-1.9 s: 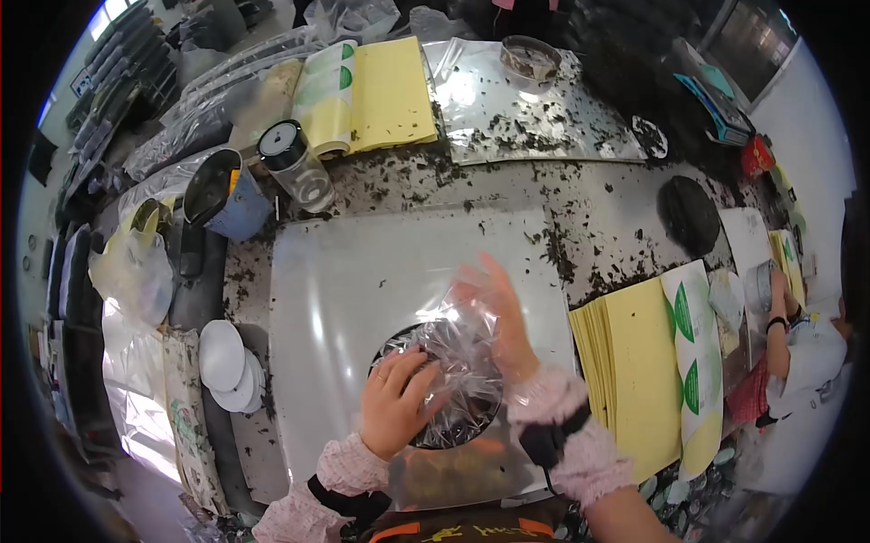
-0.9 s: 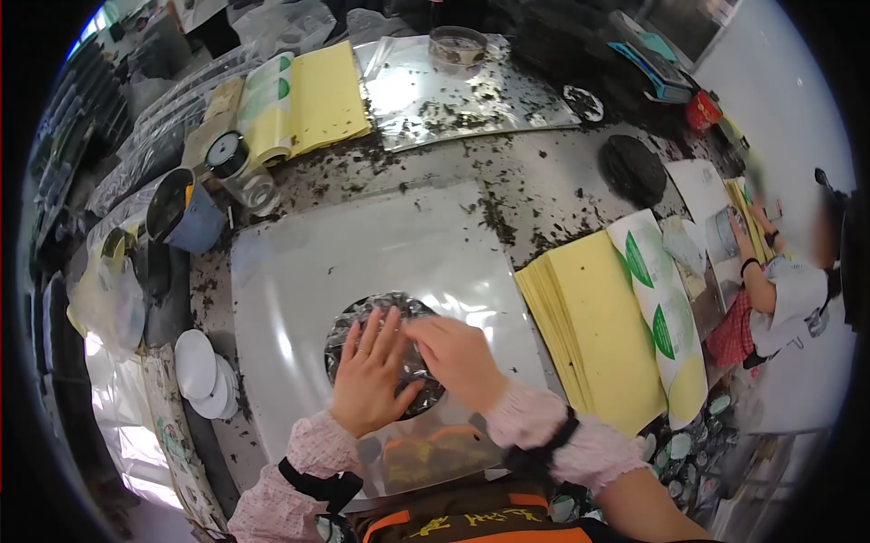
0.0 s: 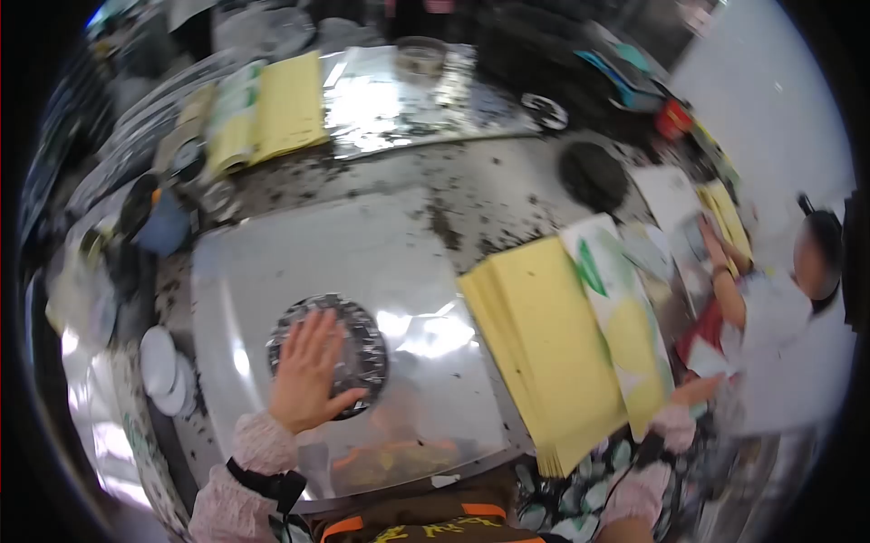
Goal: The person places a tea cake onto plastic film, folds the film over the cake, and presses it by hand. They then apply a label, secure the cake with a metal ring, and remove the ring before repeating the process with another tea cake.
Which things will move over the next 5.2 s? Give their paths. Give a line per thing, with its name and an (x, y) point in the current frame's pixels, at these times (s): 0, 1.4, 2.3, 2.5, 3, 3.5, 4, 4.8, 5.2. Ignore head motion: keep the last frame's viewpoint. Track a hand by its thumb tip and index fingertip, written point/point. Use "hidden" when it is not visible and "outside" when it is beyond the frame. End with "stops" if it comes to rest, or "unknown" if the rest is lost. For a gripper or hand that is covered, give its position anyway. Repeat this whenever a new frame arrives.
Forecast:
metal ring mold: (329, 357) (329, 357) (322, 423) (313, 426) (316, 421) (338, 473) (317, 349) stops
left hand: (362, 390)/(339, 328) (347, 373)/(346, 329) (269, 429)/(259, 413) (243, 461)/(236, 454) (257, 491)/(250, 484) (256, 482)/(253, 479) (268, 490)/(267, 481) (164, 377)/(162, 379) (163, 376)/(161, 376)
right hand: (654, 341)/(669, 332) (311, 391)/(300, 337) (317, 442)/(294, 421) (352, 455)/(329, 416) (359, 471)/(355, 446) (390, 502)/(381, 487) (371, 426)/(365, 401) (531, 202)/(532, 194) (453, 256)/(450, 245)

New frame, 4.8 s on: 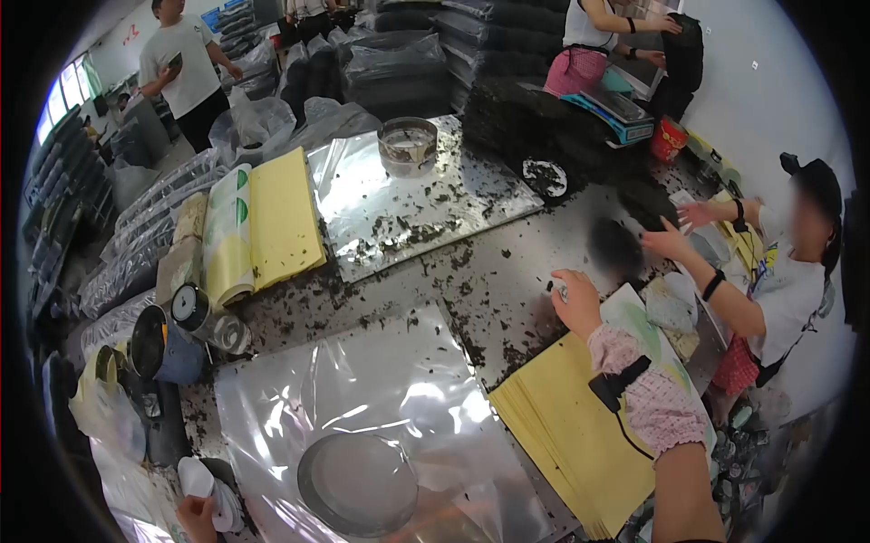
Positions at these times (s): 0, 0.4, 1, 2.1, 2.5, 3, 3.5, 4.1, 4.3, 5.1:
white paper disc: (196, 481) (195, 480) (350, 479) stops
left hand: (209, 503)/(207, 503) (208, 503)/(206, 503) (221, 486)/(203, 464) (239, 522)/(231, 515) (229, 510)/(216, 504) (233, 511)/(215, 501) (230, 511)/(216, 504) (316, 529)/(292, 499) (372, 520)/(347, 485) (375, 520)/(351, 487)
right hand: (550, 299)/(550, 290) (479, 383)/(474, 373) (448, 511)/(440, 507) (503, 484)/(501, 478) (533, 463)/(531, 457) (614, 365)/(620, 350) (622, 350)/(625, 343) (482, 452)/(483, 426) (385, 510)/(368, 481) (538, 427)/(548, 404)

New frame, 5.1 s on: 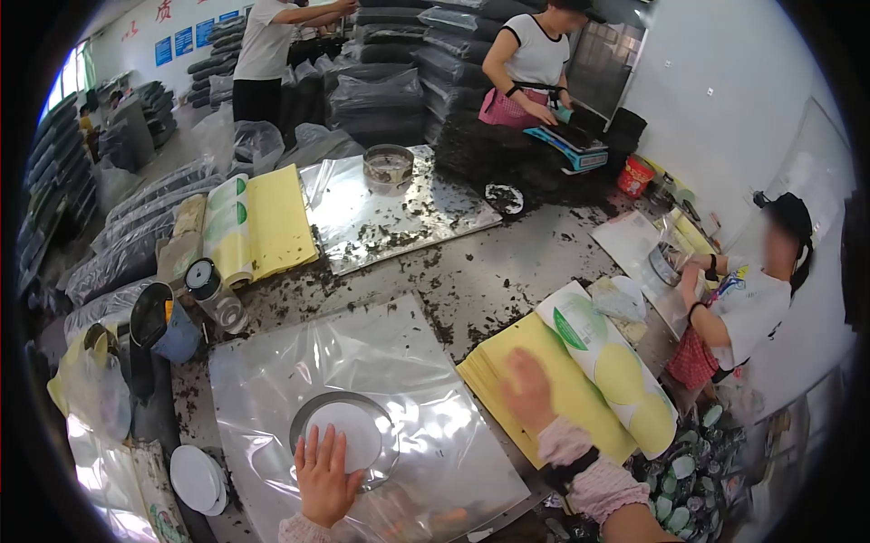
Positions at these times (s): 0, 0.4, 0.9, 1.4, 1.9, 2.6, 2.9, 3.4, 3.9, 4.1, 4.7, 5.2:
dark round tea cake: hidden hidden hidden hidden hidden hidden hidden (536, 246) (512, 255) (469, 281) (335, 445) (345, 440)
left hand: (362, 474)/(340, 439) (363, 474)/(341, 441) (360, 474)/(340, 440) (359, 474)/(339, 440) (359, 474)/(340, 440) (361, 473)/(340, 440) (361, 472)/(339, 440) (362, 471)/(339, 438) (362, 470)/(340, 435) (362, 474)/(340, 440) (347, 480)/(296, 424) (337, 457)/(322, 406)
right hand: (500, 385)/(507, 361) (564, 343)/(575, 334) (581, 326)/(585, 332) (582, 319)/(589, 322) (572, 350)/(573, 333) (573, 344)/(576, 330) (574, 334)/(579, 334) (551, 308)/(561, 292) (491, 289)/(513, 253) (468, 320)/(472, 279) (371, 493)/(338, 457) (370, 457)/(340, 403)

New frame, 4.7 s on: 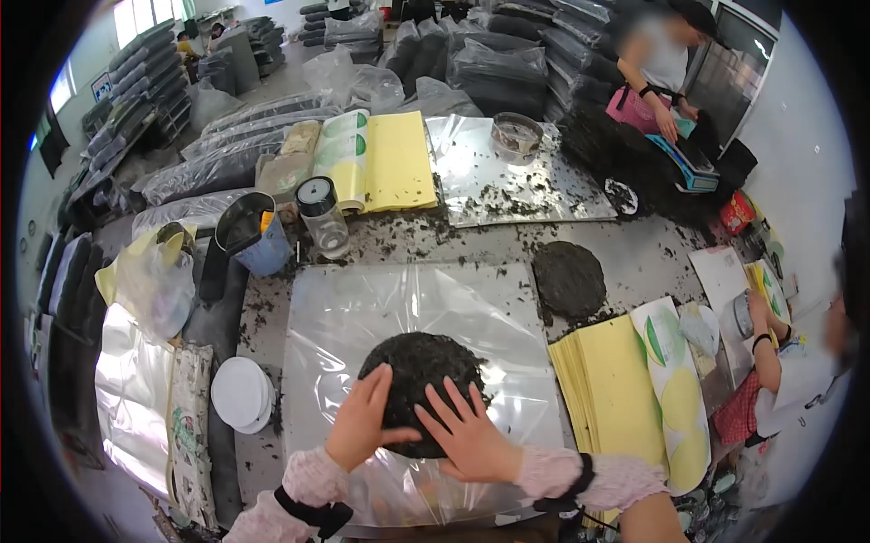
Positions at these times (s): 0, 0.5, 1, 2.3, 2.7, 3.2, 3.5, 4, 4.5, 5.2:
clear plastic film sheet: (419, 390) (419, 390) (419, 390) (419, 390) (419, 390) (418, 392) (441, 386) (432, 414) stops
dark round tea cake: (423, 394) (422, 391) (424, 389) (421, 406) (420, 404) (420, 403) (428, 408) (432, 409) (433, 411) (435, 416)
flat dark tea layer: (568, 280) (568, 280) (568, 280) (422, 404) (420, 402) (420, 402) hidden hidden hidden hidden
left hand: (416, 432)/(385, 363) (404, 406)/(409, 351) (439, 414)/(448, 376) (433, 436)/(453, 389) (432, 449)/(435, 413) (425, 499)/(415, 463) (428, 443)/(413, 422) (443, 415)/(434, 384) (438, 423)/(430, 396) (461, 442)/(445, 396)
right hand: (435, 451)/(417, 407) (437, 414)/(428, 352) (546, 339)/(567, 301) (403, 441)/(391, 387) (402, 434)/(388, 385) (398, 534)/(382, 515) (473, 466)/(488, 418) (470, 387)/(466, 360) (442, 414)/(440, 397) (652, 360)/(661, 354)

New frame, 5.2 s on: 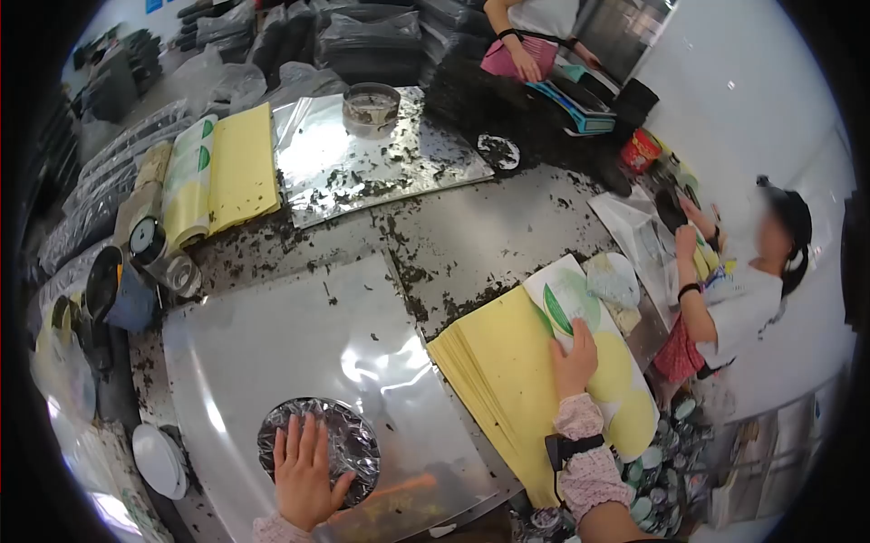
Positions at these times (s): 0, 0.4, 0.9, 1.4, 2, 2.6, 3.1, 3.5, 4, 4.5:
metal ring mold: (319, 453) (319, 453) (319, 453) (319, 453) (381, 455) (344, 471) (303, 485) (305, 502) outside (297, 435)
clear plastic film sheet: (319, 452) (318, 455) (299, 453) (314, 450) (281, 475) hidden hidden hidden hidden hidden
dark round tea cake: (319, 452) (319, 452) (319, 452) (316, 451) (285, 472) hidden hidden hidden hidden hidden
round green label: (559, 311) (631, 281) (309, 461) (318, 444) (297, 457) hidden hidden hidden hidden hidden
clear plastic film sheet: hidden hidden hidden hidden hidden hidden (260, 445) (276, 445) (299, 461) (305, 419)
left hand: (353, 475)/(319, 430) (353, 476)/(321, 431) (343, 485)/(326, 441) (352, 467)/(331, 421) (352, 494)/(332, 476) (301, 491)/(296, 486) outside outside (229, 536)/(228, 532) (198, 501)/(193, 492)
right hand: (559, 334)/(569, 325) (559, 364)/(562, 340) (325, 507)/(309, 442) (307, 477)/(288, 432) (320, 471)/(289, 426) (346, 518)/(315, 496) (370, 521)/(343, 492) (365, 525)/(356, 514) outside outside

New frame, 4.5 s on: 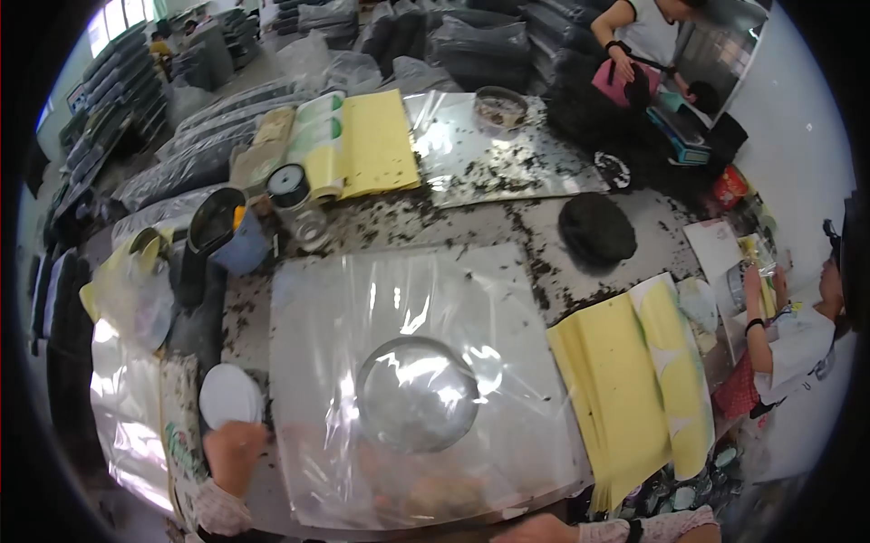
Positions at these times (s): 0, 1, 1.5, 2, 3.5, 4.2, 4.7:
clear plastic film sheet: (415, 387) (415, 387) (415, 387) (415, 387) (415, 387) (404, 362) (437, 355)
white paper disc: (230, 398) (411, 386) hidden hidden hidden hidden hidden
dark round tea cake: (595, 229) (572, 235) (410, 390) (416, 394) (419, 395) (420, 396) (426, 402)
left hand: (274, 449)/(272, 439) (421, 431)/(428, 414) (414, 442)/(381, 360) (415, 436)/(402, 361) (410, 414)/(431, 374) (313, 391)/(306, 374) (456, 455)/(423, 399)
right hand: (509, 539)/(494, 524) (590, 283)/(587, 249) (441, 449)/(429, 374) (431, 390)/(422, 353) (402, 443)/(390, 379) (399, 437)/(385, 381) (428, 422)/(416, 377)

